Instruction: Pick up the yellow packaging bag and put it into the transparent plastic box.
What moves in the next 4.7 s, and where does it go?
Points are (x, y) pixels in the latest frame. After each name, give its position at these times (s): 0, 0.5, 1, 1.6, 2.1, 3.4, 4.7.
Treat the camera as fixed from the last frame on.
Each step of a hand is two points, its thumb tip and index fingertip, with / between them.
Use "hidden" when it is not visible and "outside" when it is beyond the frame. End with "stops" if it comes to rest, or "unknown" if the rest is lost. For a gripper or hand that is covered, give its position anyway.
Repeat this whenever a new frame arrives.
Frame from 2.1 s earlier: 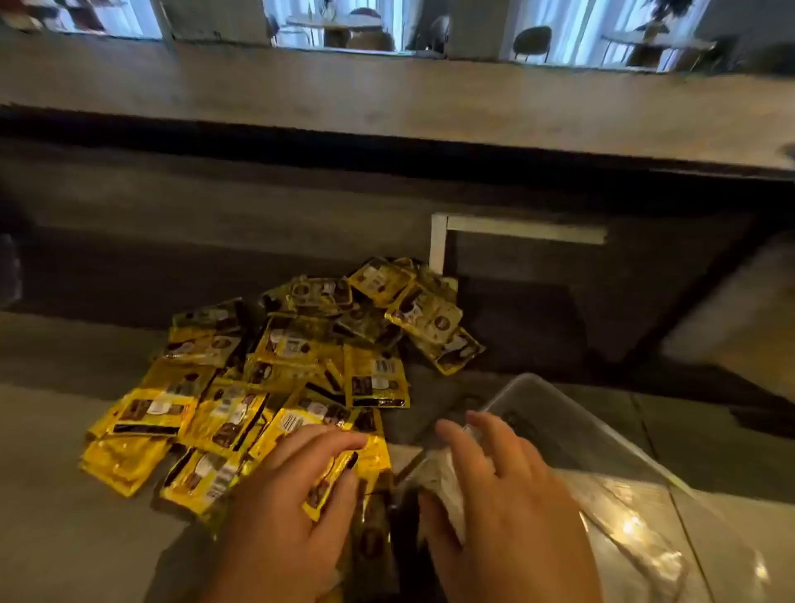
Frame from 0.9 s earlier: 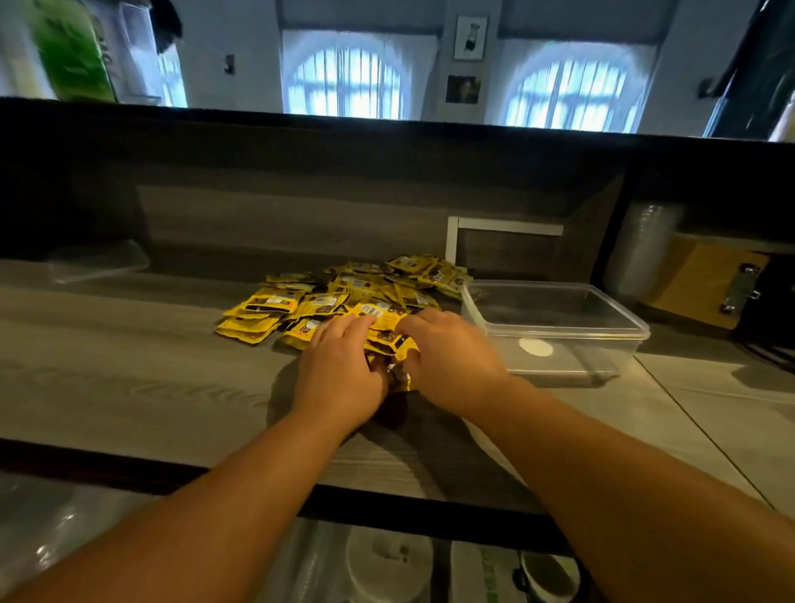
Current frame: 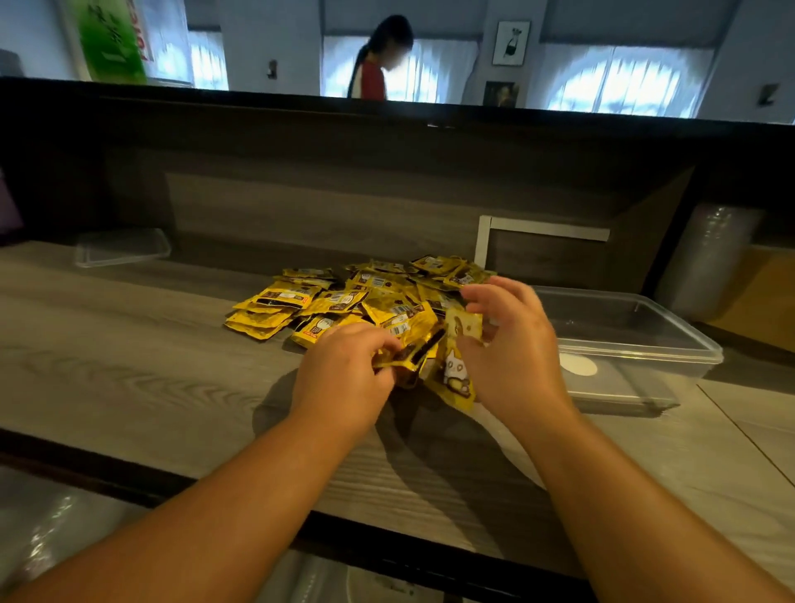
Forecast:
yellow cat-print packet: (410, 341) (381, 316) (371, 315) (388, 360) (449, 283) (513, 294) (474, 263)
yellow cat-print packet: (457, 358) (482, 320) (447, 353) (453, 343) (514, 296) (551, 320) (535, 302)
left hand: (394, 364)/(404, 344) (369, 310)/(368, 306) (371, 326)/(352, 273) (394, 340)/(375, 320) (417, 291)/(438, 273) (499, 294)/(504, 269) (381, 350)/(392, 306)
right hand: (461, 336)/(456, 285) (504, 291)/(495, 286) (454, 322)/(442, 319) (463, 300)/(458, 296) (526, 278)/(554, 254) (551, 298)/(555, 288) (402, 340)/(384, 302)

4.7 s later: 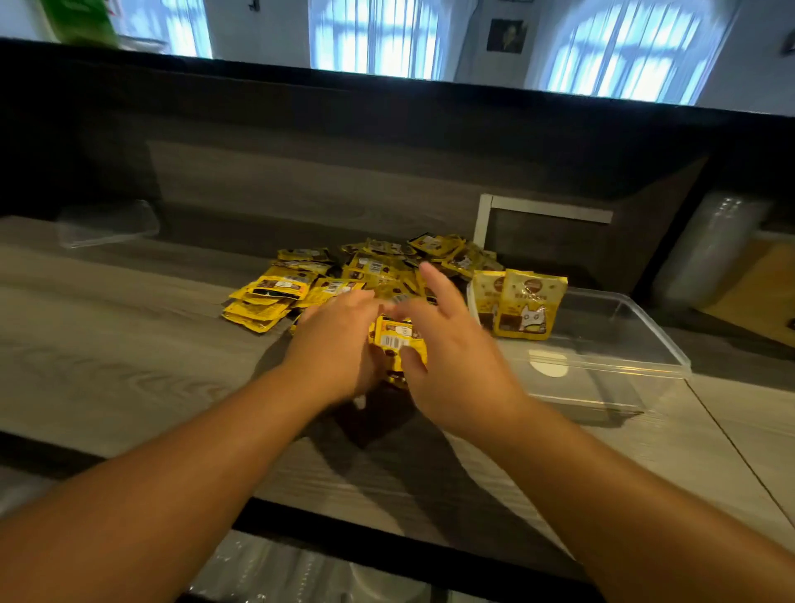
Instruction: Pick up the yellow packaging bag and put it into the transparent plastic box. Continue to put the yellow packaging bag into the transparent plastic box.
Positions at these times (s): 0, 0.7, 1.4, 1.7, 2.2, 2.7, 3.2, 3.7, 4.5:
yellow cat-print packet: hidden (350, 335) (357, 296) (361, 294) (522, 278) (548, 310) (538, 314) stops
yellow cat-print packet: (400, 342) (393, 340) (444, 319) (466, 307) (626, 266) (644, 295) (580, 315) (570, 312) (569, 316)
left hand: (381, 348)/(392, 302) (349, 330)/(362, 312) (344, 313)/(341, 296) (343, 315)/(342, 277) (502, 249)/(524, 229) (557, 279)/(566, 267) (561, 279)/(545, 263) (543, 270)/(548, 247) (375, 330)/(376, 298)
right hand: (402, 346)/(385, 309) (419, 350)/(399, 334) (477, 320)/(471, 298) (495, 308)/(494, 285) (641, 254)/(651, 229) (656, 270)/(640, 242) (588, 296)/(586, 281) (579, 300)/(581, 261) (398, 351)/(392, 304)

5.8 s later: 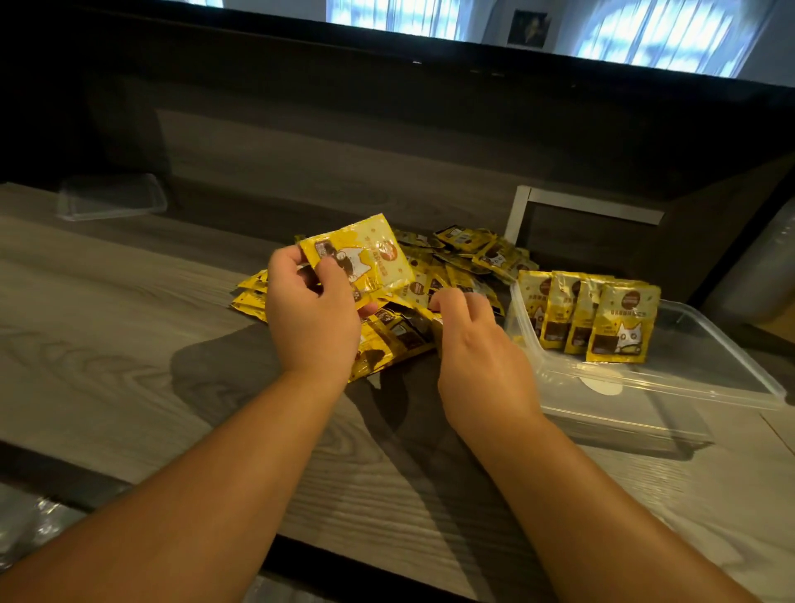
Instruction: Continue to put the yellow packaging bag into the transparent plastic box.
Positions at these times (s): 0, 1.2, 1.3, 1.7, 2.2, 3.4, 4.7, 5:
yellow cat-print packet: (358, 260) (411, 300) (409, 301) (479, 286) (710, 281) (643, 327) (622, 329) (622, 329)
yellow cat-print packet: (416, 310) (485, 281) (487, 282) (559, 267) (766, 293) (694, 339) (675, 340) (675, 340)
yellow cat-print packet: hidden hidden hidden hidden hidden hidden (419, 349) (447, 322)
left hand: (324, 258)/(317, 249) (405, 292)/(408, 267) (404, 294)/(407, 267) (462, 275)/(460, 215) (679, 258)/(706, 199) (615, 306)/(639, 255) (316, 273)/(325, 263) (311, 299)/(302, 263)
right hand: (459, 347)/(434, 300) (468, 319)/(484, 289) (476, 324)/(491, 293) (500, 281)/(586, 200) (714, 267)/(735, 203) (686, 307)/(674, 263) (417, 365)/(424, 321) (454, 347)/(436, 297)

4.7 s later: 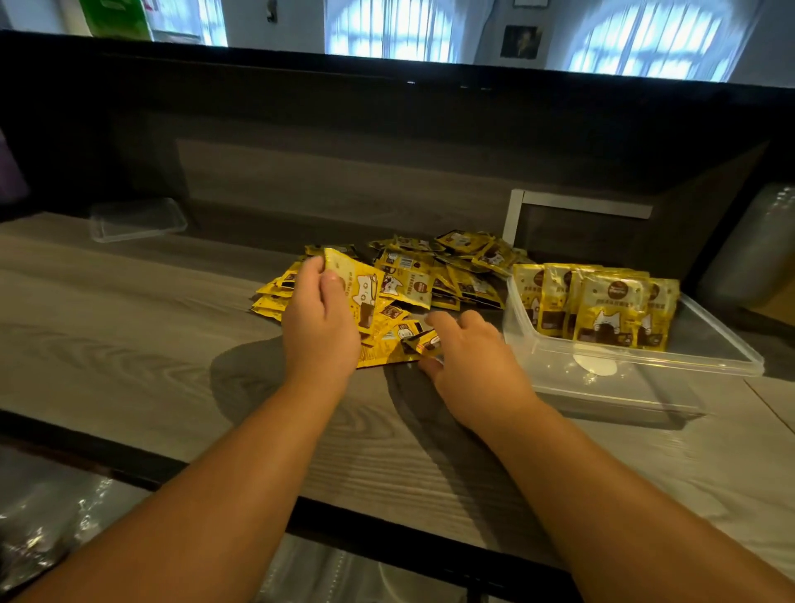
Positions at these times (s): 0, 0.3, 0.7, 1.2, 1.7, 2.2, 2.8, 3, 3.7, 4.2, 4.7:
yellow cat-print packet: (353, 288) (349, 302) (369, 302) (381, 312) (377, 311) (450, 292) (594, 294) (597, 301) (586, 313) (577, 310) (577, 310)
yellow cat-print packet: (424, 339) (446, 312) (451, 321) (459, 317) (444, 322) (513, 312) (631, 283) (630, 300) (628, 315) stops
left hand: (328, 272)/(334, 264) (323, 297)/(314, 265) (355, 297)/(324, 248) (380, 279)/(376, 268) (373, 273)/(378, 270) (441, 252)/(438, 237) (582, 257)/(592, 242) (586, 270)/(593, 265) (583, 294)/(590, 268) (523, 256)/(519, 205) (368, 301)/(377, 276)
right hand: (422, 354)/(427, 314) (455, 334)/(436, 290) (479, 303)/(472, 273) (457, 303)/(457, 255) (436, 309)/(445, 287) (457, 284)/(480, 240) (600, 262)/(600, 244) (606, 281)/(601, 264) (608, 295)/(600, 261) (554, 268)/(546, 243) (391, 337)/(399, 322)

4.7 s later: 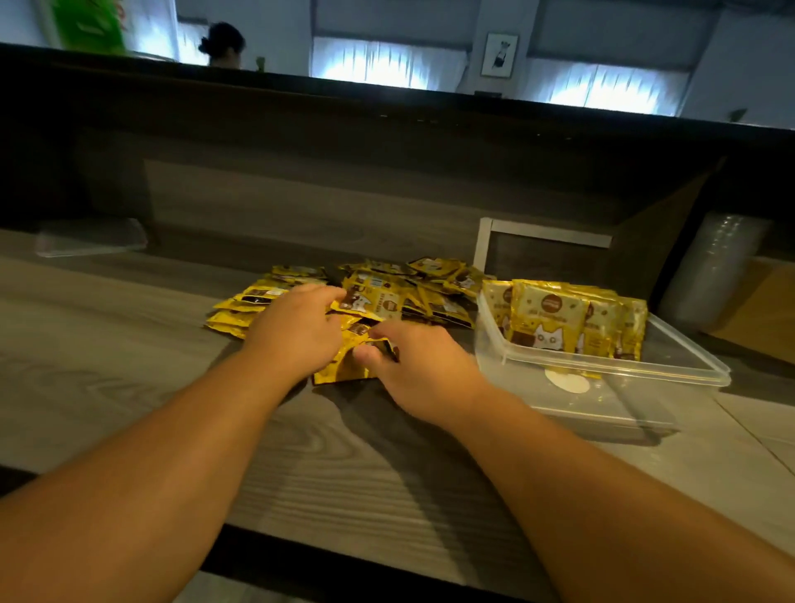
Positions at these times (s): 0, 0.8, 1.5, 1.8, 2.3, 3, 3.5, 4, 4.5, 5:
yellow cat-print packet: (368, 300) (373, 314) (354, 273) (344, 272) (359, 273) (371, 279) (465, 234) (540, 289) (512, 323) (506, 309)
yellow cat-print packet: (348, 358) (379, 366) (389, 333) (417, 312) (420, 286) (424, 288) (525, 244) (593, 289) (546, 320) (542, 321)
left hand: (334, 315)/(344, 291) (364, 328)/(369, 315) (315, 271)/(316, 269) (336, 299)/(336, 269) (356, 281)/(346, 246) (389, 284)/(396, 252) (482, 230)/(491, 198) (567, 266)/(572, 248) (515, 295)/(517, 285) (495, 297)/(503, 265)
right hand: (356, 349)/(366, 336) (385, 375)/(363, 349) (405, 330)/(390, 313) (419, 323)/(419, 298) (425, 282)/(438, 255) (412, 287)/(437, 268) (505, 242)/(569, 164) (587, 284)/(580, 234) (544, 299)/(531, 279) (533, 315)/(521, 273)

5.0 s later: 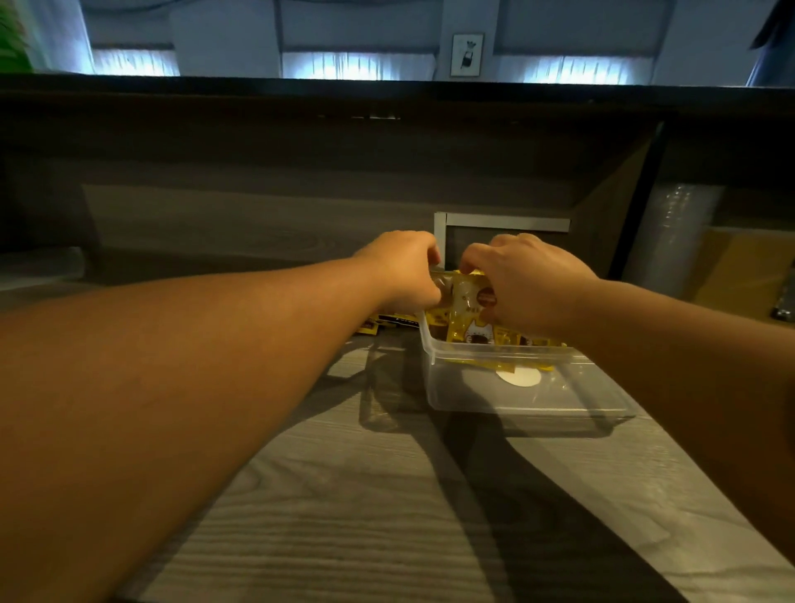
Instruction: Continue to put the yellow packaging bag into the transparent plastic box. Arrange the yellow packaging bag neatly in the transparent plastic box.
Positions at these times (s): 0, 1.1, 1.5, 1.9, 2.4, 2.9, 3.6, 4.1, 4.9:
yellow cat-print packet: (440, 305) (417, 298) (417, 298) (417, 298) (417, 298) hidden hidden hidden hidden
yellow cat-print packet: hidden (258, 332) (262, 316) (238, 288) (227, 275) (231, 271) (288, 254) (335, 207) (492, 308)
yellow cat-print packet: hidden (268, 378) (287, 378) (289, 363) (278, 366) (306, 318) (304, 311) (385, 229) (532, 312)
left hand: (434, 293)/(442, 258) (257, 335)/(261, 298) (246, 320)/(255, 281) (210, 299)/(219, 273) (175, 242)/(266, 285) (206, 261)/(259, 278) (275, 281)/(294, 262) (356, 230)/(361, 176) (509, 284)/(504, 275)
right hand: (475, 308)/(460, 264) (231, 403)/(290, 352) (290, 398)/(296, 365) (335, 393)/(257, 323) (277, 379)/(275, 366) (352, 299)/(322, 297) (311, 281)/(342, 216) (386, 212)/(390, 168) (531, 306)/(529, 276)

